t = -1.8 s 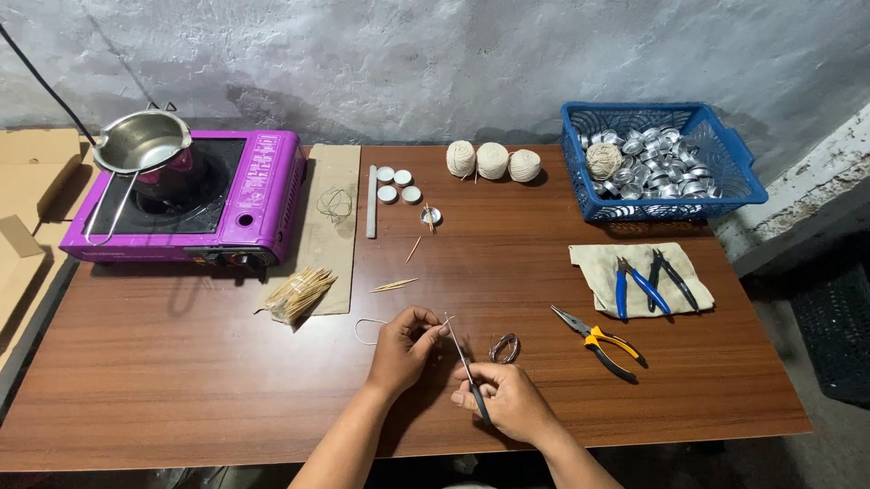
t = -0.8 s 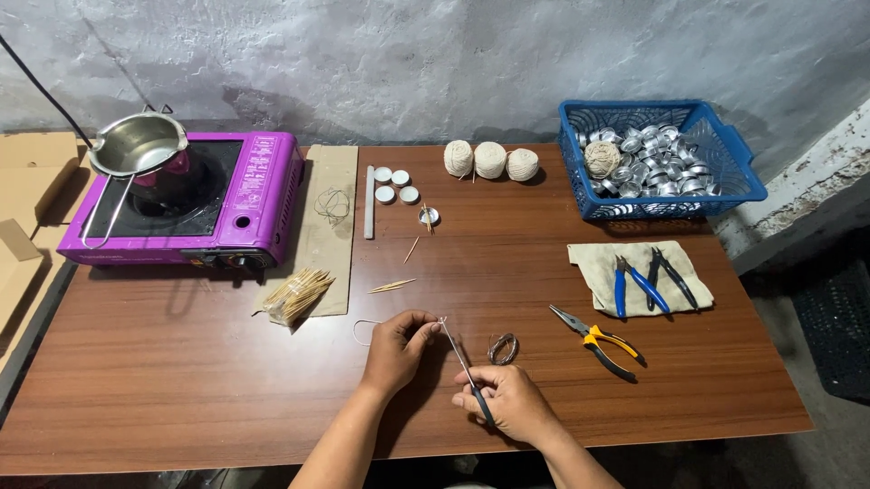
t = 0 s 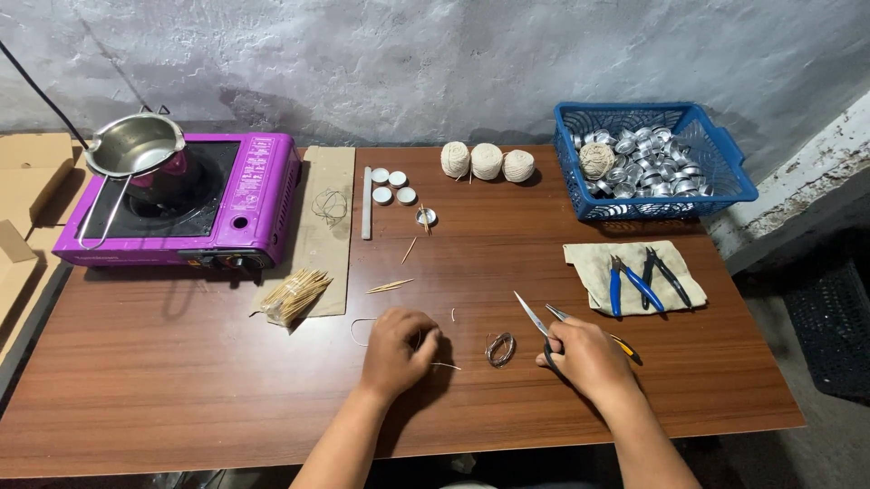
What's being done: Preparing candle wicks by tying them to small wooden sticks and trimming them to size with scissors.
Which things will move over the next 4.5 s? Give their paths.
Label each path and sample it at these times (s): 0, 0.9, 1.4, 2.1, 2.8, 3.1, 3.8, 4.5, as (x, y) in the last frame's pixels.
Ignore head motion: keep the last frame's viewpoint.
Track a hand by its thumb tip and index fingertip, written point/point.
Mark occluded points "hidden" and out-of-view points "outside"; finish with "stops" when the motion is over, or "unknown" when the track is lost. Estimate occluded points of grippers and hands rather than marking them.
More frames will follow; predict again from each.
long white string: (435, 363) (368, 319) stops
pair of wooden toothpicks: (391, 285) (400, 285) (396, 274) (430, 299) (450, 315) stops
left hand: (434, 334)/(437, 328) (378, 291)/(381, 288) (388, 285)/(389, 280) (429, 305)/(430, 300) (451, 326)/(454, 323) (455, 335)/(456, 327) stops
right hand: (545, 359)/(559, 355) (552, 360)/(557, 348) (539, 337)/(535, 327) (460, 315)/(466, 315) (463, 300)/(458, 294) (463, 303)/(456, 302) stops

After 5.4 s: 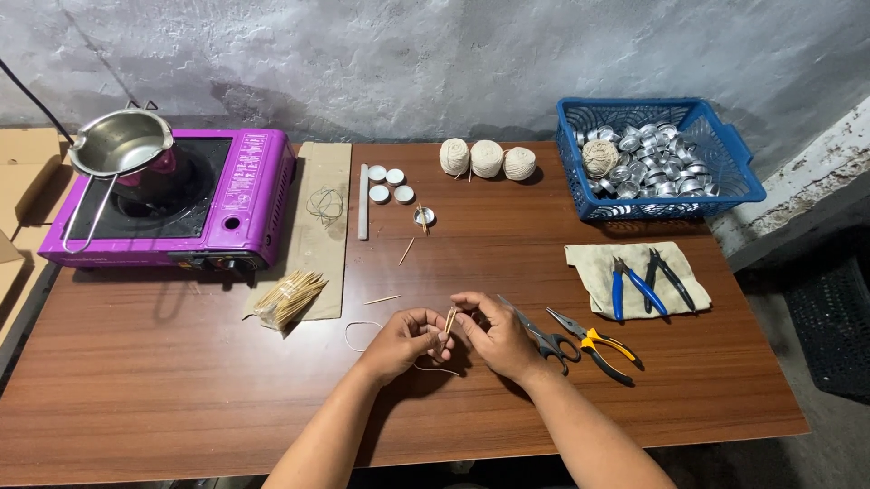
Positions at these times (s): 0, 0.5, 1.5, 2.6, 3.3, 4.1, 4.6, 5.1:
right hand: (458, 314)/(452, 298) (458, 316)/(450, 300) (456, 324)/(451, 304) (454, 313)/(454, 313) (458, 308)/(452, 298) (458, 310)/(450, 313) (455, 314)/(448, 315) (455, 320)/(457, 301)

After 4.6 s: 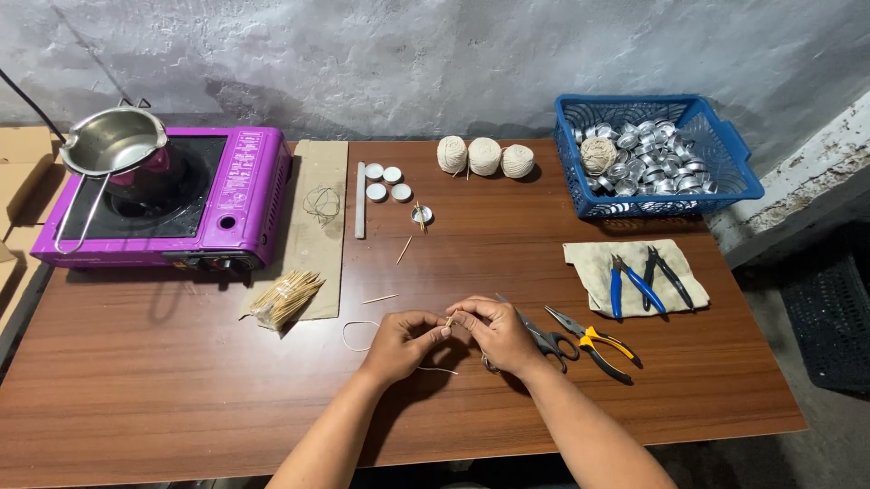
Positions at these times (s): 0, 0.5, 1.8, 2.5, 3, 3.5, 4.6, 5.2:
right hand: (453, 312)/(446, 314) (453, 318)/(455, 299) (454, 310)/(447, 298) (447, 318)/(446, 320) (456, 306)/(452, 313) (454, 310)/(449, 315) (450, 313)/(456, 304) (454, 310)/(454, 311)

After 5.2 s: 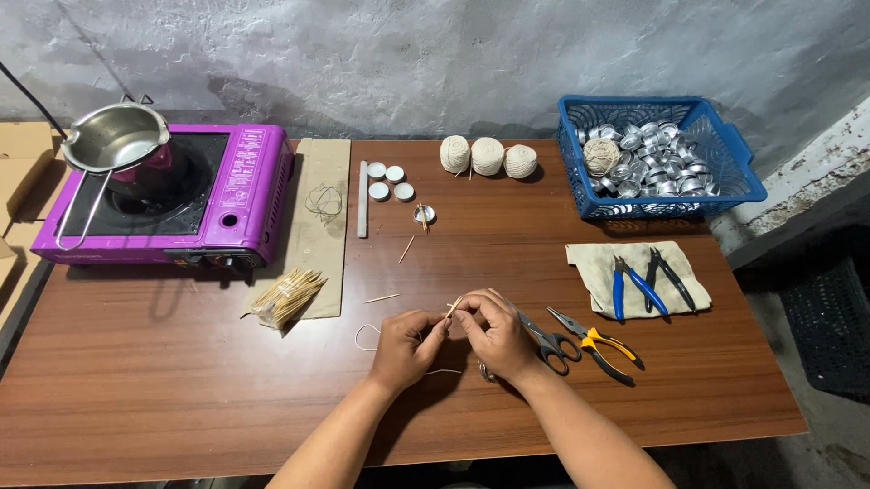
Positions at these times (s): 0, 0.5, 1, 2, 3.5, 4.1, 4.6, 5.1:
short white wick piece: (453, 307) (447, 303) (450, 306) (433, 311) (462, 331) (459, 324) (464, 327) (467, 324)
pair of wooden toothpicks: (453, 308) (446, 305) (448, 307) (433, 312) (462, 331) (457, 325) stops
coil of metal wire: (487, 371) (487, 371) (487, 371) (502, 334) (504, 344) hidden hidden hidden
left hand: (447, 322)/(453, 321) (442, 319)/(445, 322) (444, 320)/(448, 325) (434, 325)/(440, 328) (458, 345)/(463, 351) (454, 337)/(459, 342) (457, 340)/(461, 344) (460, 337)/(465, 336)
right hand: (456, 309)/(456, 311) (512, 355)/(507, 331) (522, 364)/(523, 367) (521, 339)/(516, 343) (496, 354)/(494, 321) (480, 333)/(475, 334) (472, 339)/(469, 342) (471, 335)/(474, 335)

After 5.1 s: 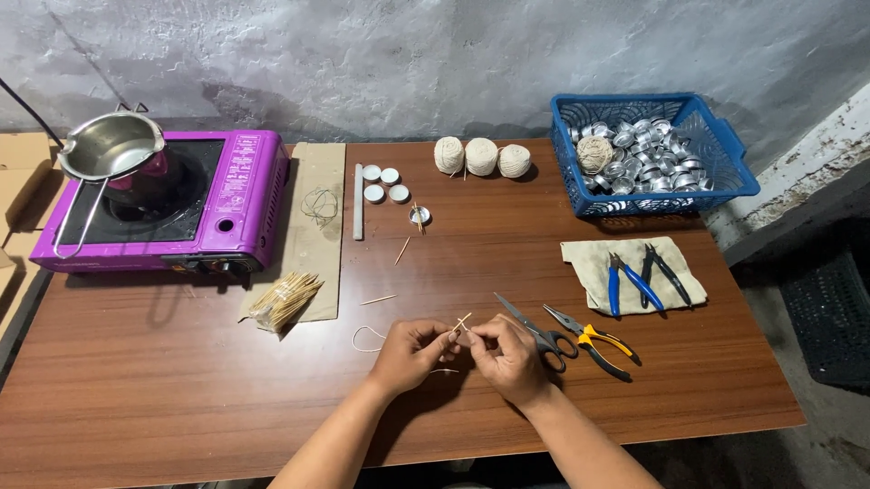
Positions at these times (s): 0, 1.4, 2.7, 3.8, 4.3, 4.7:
right hand: (468, 334)/(471, 334) (469, 333)/(476, 348) (467, 324)/(461, 326) (464, 336)/(451, 329) (456, 347)/(450, 334) (456, 349)/(453, 335)

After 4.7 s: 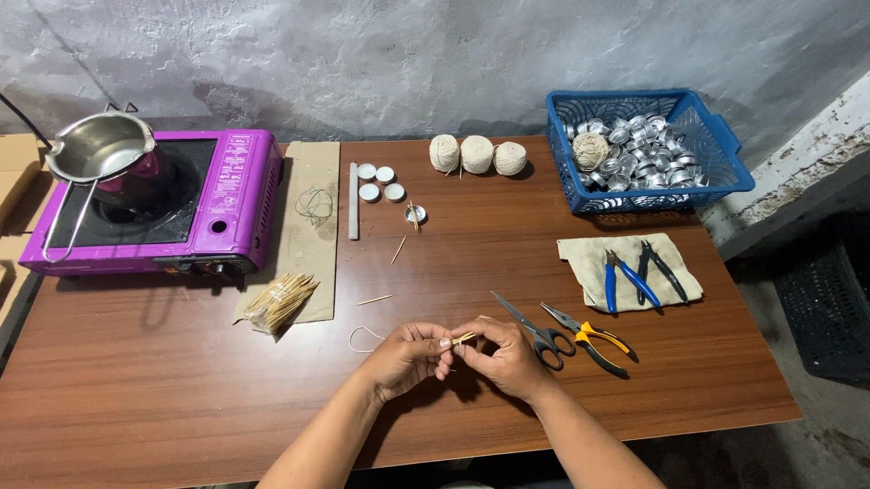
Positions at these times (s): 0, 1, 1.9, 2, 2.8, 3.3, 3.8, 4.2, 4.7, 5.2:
left hand: (453, 343)/(458, 343) (461, 346)/(462, 345) (449, 338)/(463, 325) (450, 338)/(459, 321) (454, 335)/(456, 317) (466, 339)/(462, 334) (464, 340)/(464, 338) (467, 344)/(467, 340) (470, 346)/(470, 342) (465, 338)/(466, 329)
right hand: (453, 349)/(450, 335) (457, 346)/(457, 339) (460, 339)/(455, 334) (457, 342)/(452, 329) (460, 329)/(454, 325) (459, 332)/(456, 331) (459, 334)/(457, 333) (467, 335)/(467, 339) (470, 340)/(470, 343) (471, 336)/(468, 336)

